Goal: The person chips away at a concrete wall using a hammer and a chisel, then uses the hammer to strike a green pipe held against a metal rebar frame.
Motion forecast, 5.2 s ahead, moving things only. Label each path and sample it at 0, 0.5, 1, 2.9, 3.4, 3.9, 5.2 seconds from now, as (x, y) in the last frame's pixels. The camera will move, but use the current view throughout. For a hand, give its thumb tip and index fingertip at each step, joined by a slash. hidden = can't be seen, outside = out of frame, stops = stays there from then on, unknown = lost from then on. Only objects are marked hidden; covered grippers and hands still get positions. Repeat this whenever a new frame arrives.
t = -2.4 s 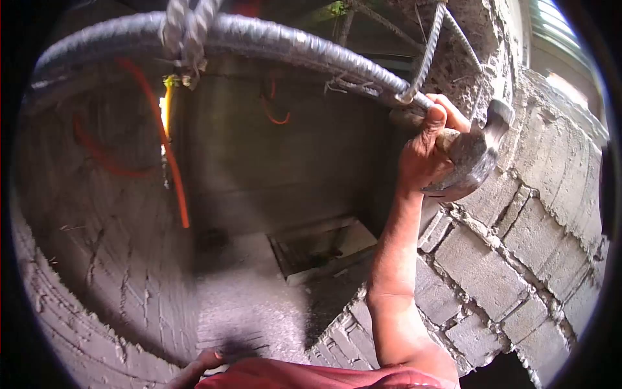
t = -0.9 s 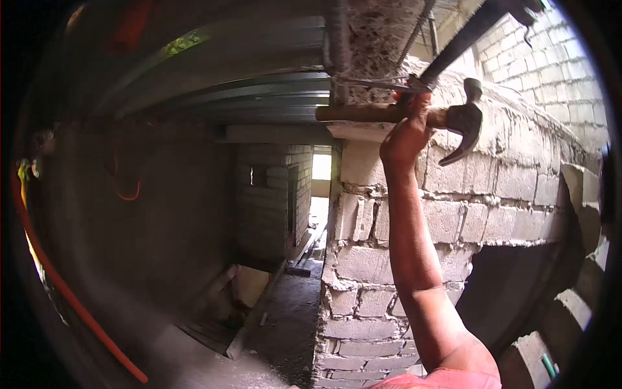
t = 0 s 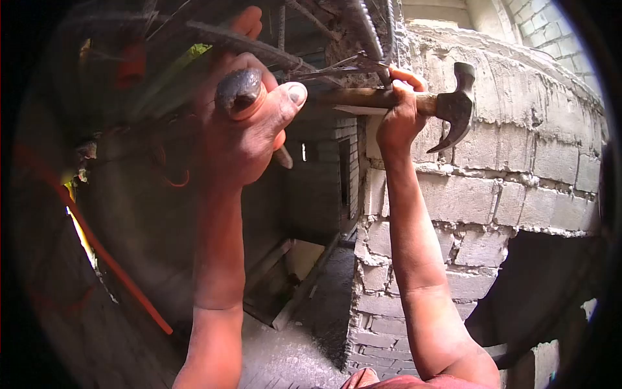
claw hammer with wooden handle: (413, 101) (424, 180) (294, 194) hidden hidden hidden (409, 283)
steel chisel with orange grip: (255, 115) (294, 114) (183, 154) hidden hidden hidden hidden
left hand: (285, 81)/(268, 91) (288, 80)/(261, 43) (124, 140)/(158, 150) unknown
right hand: (398, 83)/(394, 69) (394, 163)/(387, 150) (295, 217)/(297, 204) unknown

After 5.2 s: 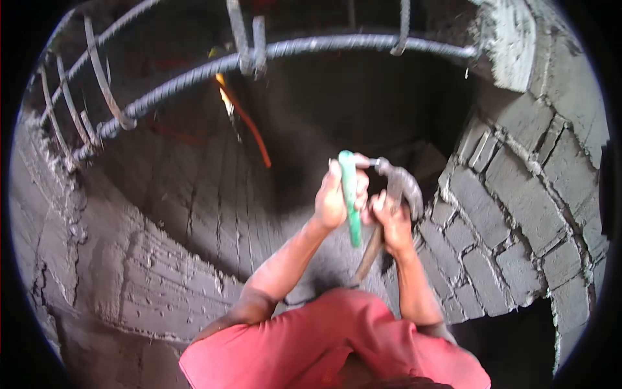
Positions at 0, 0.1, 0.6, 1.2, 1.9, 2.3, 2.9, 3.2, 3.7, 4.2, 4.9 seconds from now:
claw hammer with wooden handle: (391, 206) (403, 214) (419, 225) (445, 197) (430, 172) (440, 152) (481, 125) (481, 87) (476, 68) (483, 79) (483, 117)
green pipe with a nail through its end: (351, 198) (353, 207) (342, 149) (323, 103) (337, 22) (354, 31) (366, 12) (364, 9) outside outside (358, 52)
left hand: (325, 161)/(364, 163) (328, 165)/(372, 174) (347, 146)/(349, 138) (346, 104)/(344, 78) (350, 25)/(332, 14) outside/(367, 7) (389, 2)/outside outside/(382, 1) outside outside (363, 33)/(368, 46)
right hand: (375, 200)/(375, 203) (387, 206)/(390, 209) (405, 215)/(408, 220) (426, 212)/(431, 202) (419, 184)/(419, 173) (428, 168)/(423, 151) (471, 138)/(451, 120) (478, 99)/(453, 85) (461, 75)/(444, 67) (479, 83)/(457, 77) (473, 126)/(452, 119)

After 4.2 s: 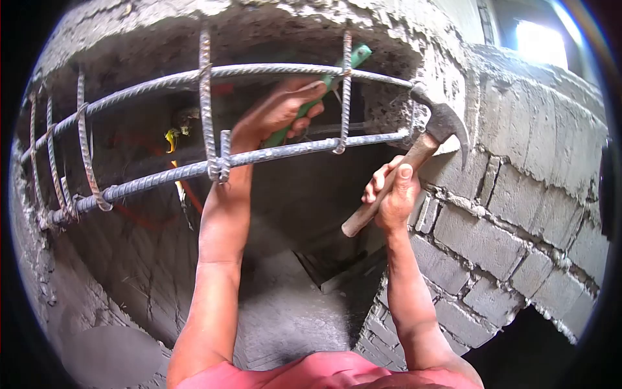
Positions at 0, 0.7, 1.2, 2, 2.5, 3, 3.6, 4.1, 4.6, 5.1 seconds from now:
claw hammer with wooden handle: (413, 160) (416, 192) (399, 232) (409, 203) (429, 170) (396, 135) (444, 175) (405, 154) (442, 170) (405, 119)
green pipe with a nail through its end: (313, 97) (305, 154) (280, 182) (358, 173) (361, 91) (362, 89) (361, 84) (374, 84) (364, 84) (368, 70)
left hand: (325, 80)/(333, 92) (310, 137)/(314, 147) (289, 185)/(280, 176) (356, 192)/(346, 165) (366, 99)/(347, 92) (365, 99)/(349, 86) (361, 92)/(344, 82) (372, 96)/(359, 84) (362, 98)/(350, 82) (369, 84)/(354, 72)
right hand: (410, 166)/(391, 164) (408, 202)/(390, 199) (388, 243)/(373, 231) (413, 228)/(391, 210) (430, 193)/(395, 172) (406, 149)/(369, 146) (440, 184)/(405, 169) (407, 164)/(373, 165) (445, 178)/(410, 166) (412, 131)/(377, 134)

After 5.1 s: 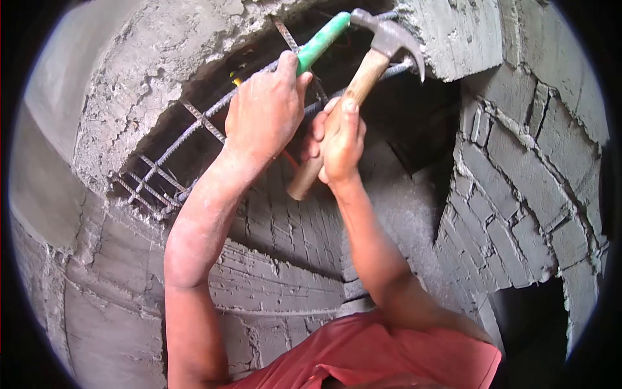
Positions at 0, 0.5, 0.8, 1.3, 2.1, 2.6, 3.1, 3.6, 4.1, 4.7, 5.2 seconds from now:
claw hammer with wooden handle: (358, 88) (397, 99) (370, 82) (367, 74) (381, 72) (428, 102) (459, 130) (446, 118) (390, 84) (402, 80) (370, 69)
green pipe with a nail through its end: (301, 60) (307, 58) (308, 56) (304, 53) (292, 51) (288, 50) (287, 53) (289, 54) stops
left hand: (305, 75)/(288, 71) (315, 69)/(296, 66) (315, 68)/(295, 62) (313, 61)/(292, 61) (299, 61)/(280, 56) (293, 59)/(274, 55) (291, 62)/(273, 57) (295, 64)/(275, 61) (295, 68)/(277, 60) (302, 61)/(285, 66) (299, 64)/(282, 62)
right hand: (363, 101)/(330, 111) (389, 118)/(355, 123) (370, 97)/(341, 112) (372, 98)/(344, 116) (376, 90)/(348, 106) (412, 112)/(377, 110) (437, 121)/(400, 111) (438, 130)/(400, 113) (387, 99)/(354, 108) (376, 92)/(352, 106) (356, 90)/(343, 109)

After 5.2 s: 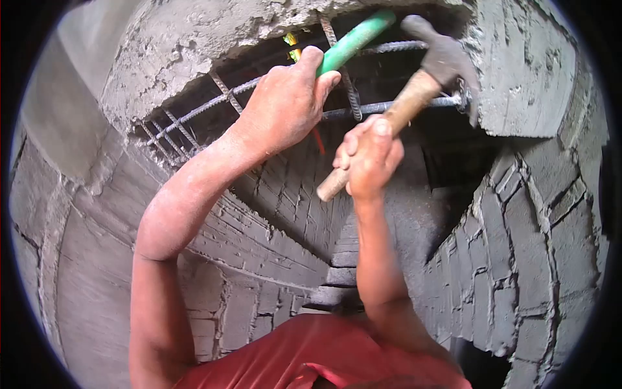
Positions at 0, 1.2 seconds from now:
claw hammer with wooden handle: (408, 102) (474, 205)
green pipe with a nail through its end: (330, 61) (334, 79)
left hand: (334, 73)/(317, 65) (337, 95)/(320, 84)
right hand: (384, 120)/(366, 133) (454, 213)/(423, 181)

